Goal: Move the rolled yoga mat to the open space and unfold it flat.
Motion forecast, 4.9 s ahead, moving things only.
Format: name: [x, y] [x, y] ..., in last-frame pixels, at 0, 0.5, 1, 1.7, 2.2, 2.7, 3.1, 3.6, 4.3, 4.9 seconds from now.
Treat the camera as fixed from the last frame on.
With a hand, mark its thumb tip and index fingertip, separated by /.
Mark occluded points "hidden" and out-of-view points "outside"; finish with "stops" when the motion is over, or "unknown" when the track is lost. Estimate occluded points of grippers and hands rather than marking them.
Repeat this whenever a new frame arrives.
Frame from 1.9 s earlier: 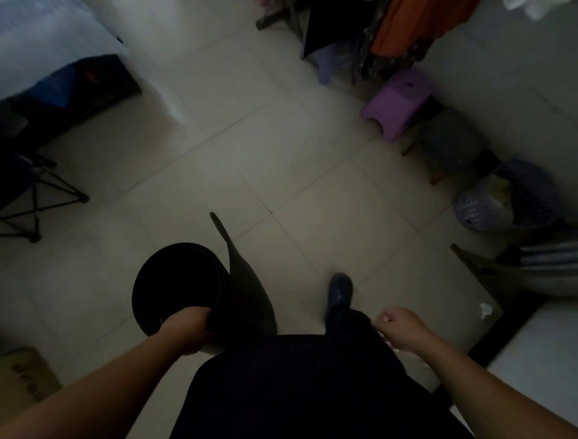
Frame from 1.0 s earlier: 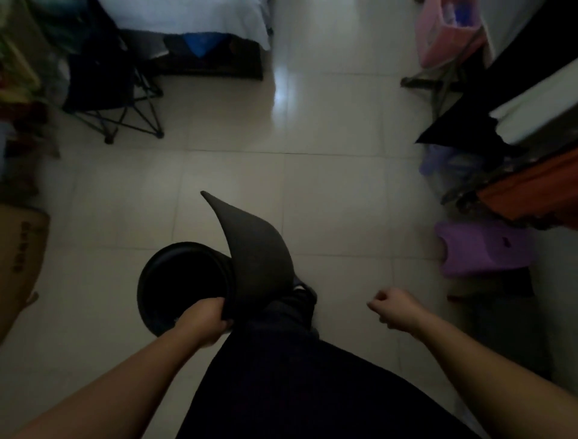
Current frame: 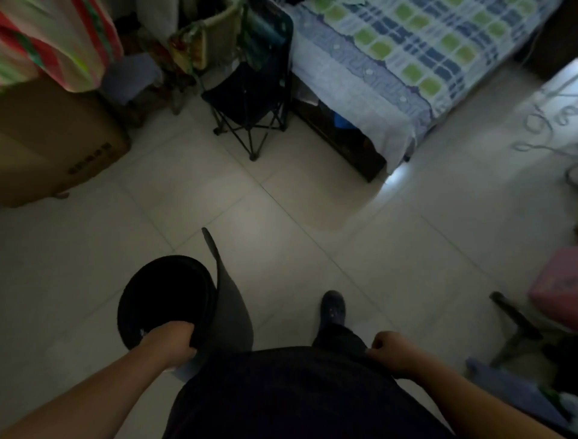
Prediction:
black yoga mat: [182, 306] [248, 274] [265, 229] [275, 185] [293, 232] [280, 232] [274, 231] [274, 232] [267, 238] [254, 248]
left hand: [196, 350]/[194, 341] [274, 308]/[267, 307] [263, 245]/[264, 245] [289, 220]/[287, 215] unknown
right hand: [366, 352]/[376, 357] [391, 280]/[407, 288] [328, 242]/[338, 245] [328, 217]/[333, 221] [340, 255]/[342, 257] [320, 249]/[321, 247] [304, 247]/[303, 226] [305, 239]/[304, 217] [295, 253]/[287, 234] [281, 266]/[268, 257]

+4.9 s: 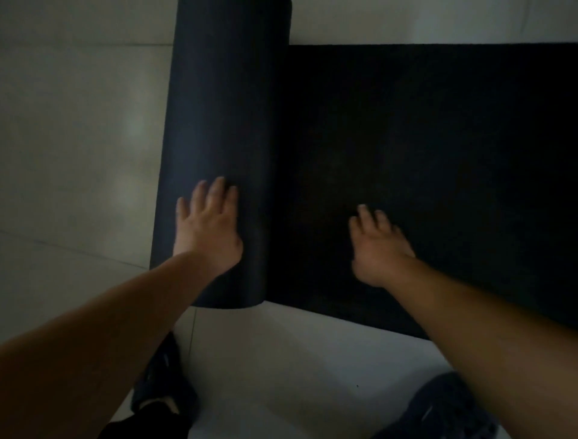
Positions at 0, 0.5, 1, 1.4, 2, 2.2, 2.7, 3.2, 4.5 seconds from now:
black yoga mat: [348, 172] [330, 172] [296, 170] [286, 169] [237, 166] [244, 162] [206, 161] [172, 155] [146, 156]
left hand: [239, 238]/[232, 187] [221, 243]/[225, 205] [102, 210]/[100, 167] [158, 230]/[168, 198] [55, 196]/[53, 175] [112, 211]/[128, 185] [16, 216]/[23, 193] outside outside
right hand: [357, 259]/[355, 216] [262, 266]/[274, 224] [210, 260]/[230, 223] [202, 258]/[211, 213] [190, 250]/[210, 214] [151, 227]/[157, 191] [125, 233]/[141, 194] [33, 213]/[45, 176] [42, 211]/[52, 169]

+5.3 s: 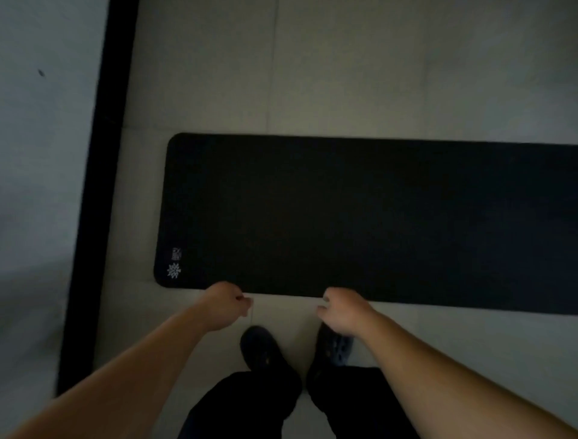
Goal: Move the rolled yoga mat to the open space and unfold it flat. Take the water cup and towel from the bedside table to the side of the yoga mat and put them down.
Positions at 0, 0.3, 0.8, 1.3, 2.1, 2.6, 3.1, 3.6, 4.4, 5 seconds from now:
left hand: [251, 299]/[247, 310] [279, 397]/[281, 401] outside outside outside unknown
right hand: [314, 308]/[321, 309] [425, 426]/outside outside outside unknown

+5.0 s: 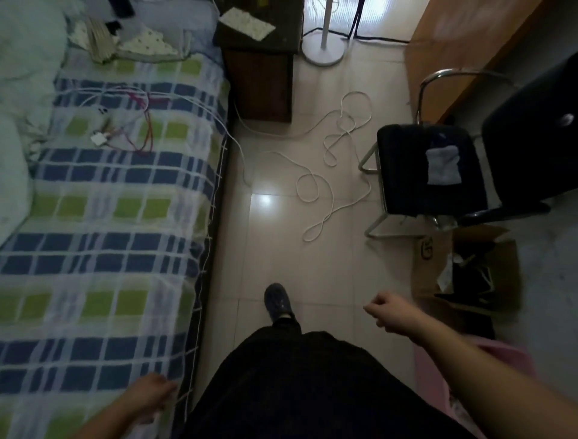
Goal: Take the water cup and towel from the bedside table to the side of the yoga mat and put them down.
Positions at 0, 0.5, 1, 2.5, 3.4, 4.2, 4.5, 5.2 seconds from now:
cream floral towel: [247, 24] [247, 24] [247, 24] [245, 30] [243, 21] [265, 120] [314, 164] [349, 224]
clear water cup with gold-rimmed lid: hidden outside outside outside outside outside [216, 54] [177, 202]
left hand: [176, 384]/[167, 400] [237, 154]/[238, 159] [246, 99]/[245, 105] [243, 14]/[238, 29] [236, 6]/[236, 8] [267, 103]/[264, 109] [312, 151]/[311, 156] [345, 234]/[336, 231]
right hand: [366, 307]/[376, 316] [374, 236]/[380, 242] [363, 102]/[369, 108] outside outside [250, 6]/outside [228, 57]/[209, 55] [194, 193]/[174, 204]

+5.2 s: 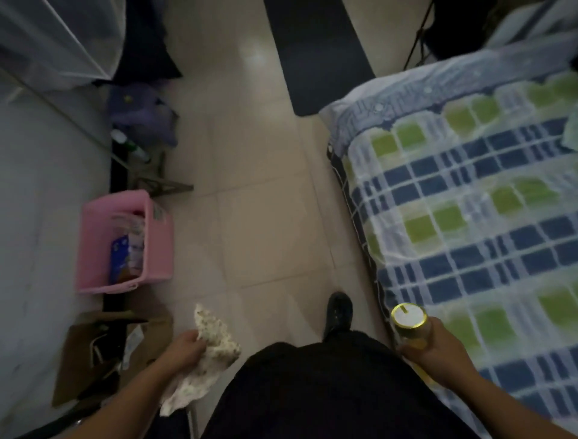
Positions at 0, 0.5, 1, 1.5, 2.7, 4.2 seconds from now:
cream floral towel: [204, 360] [188, 276] [154, 109] [156, 68] [221, 1] [265, 72]
clear water cup with gold-rimmed lid: [412, 335] [346, 176] [302, 107] [296, 23] outside [277, 68]
left hand: [203, 343]/[213, 344] [179, 260]/[173, 261] [149, 107]/[157, 106] [150, 63]/[156, 68] outside/[223, 1] [259, 76]/[251, 81]
right hand: [396, 351]/[413, 331] [334, 185]/[346, 170] [290, 119]/[301, 103] [287, 31]/[293, 24] outside [269, 72]/[275, 68]

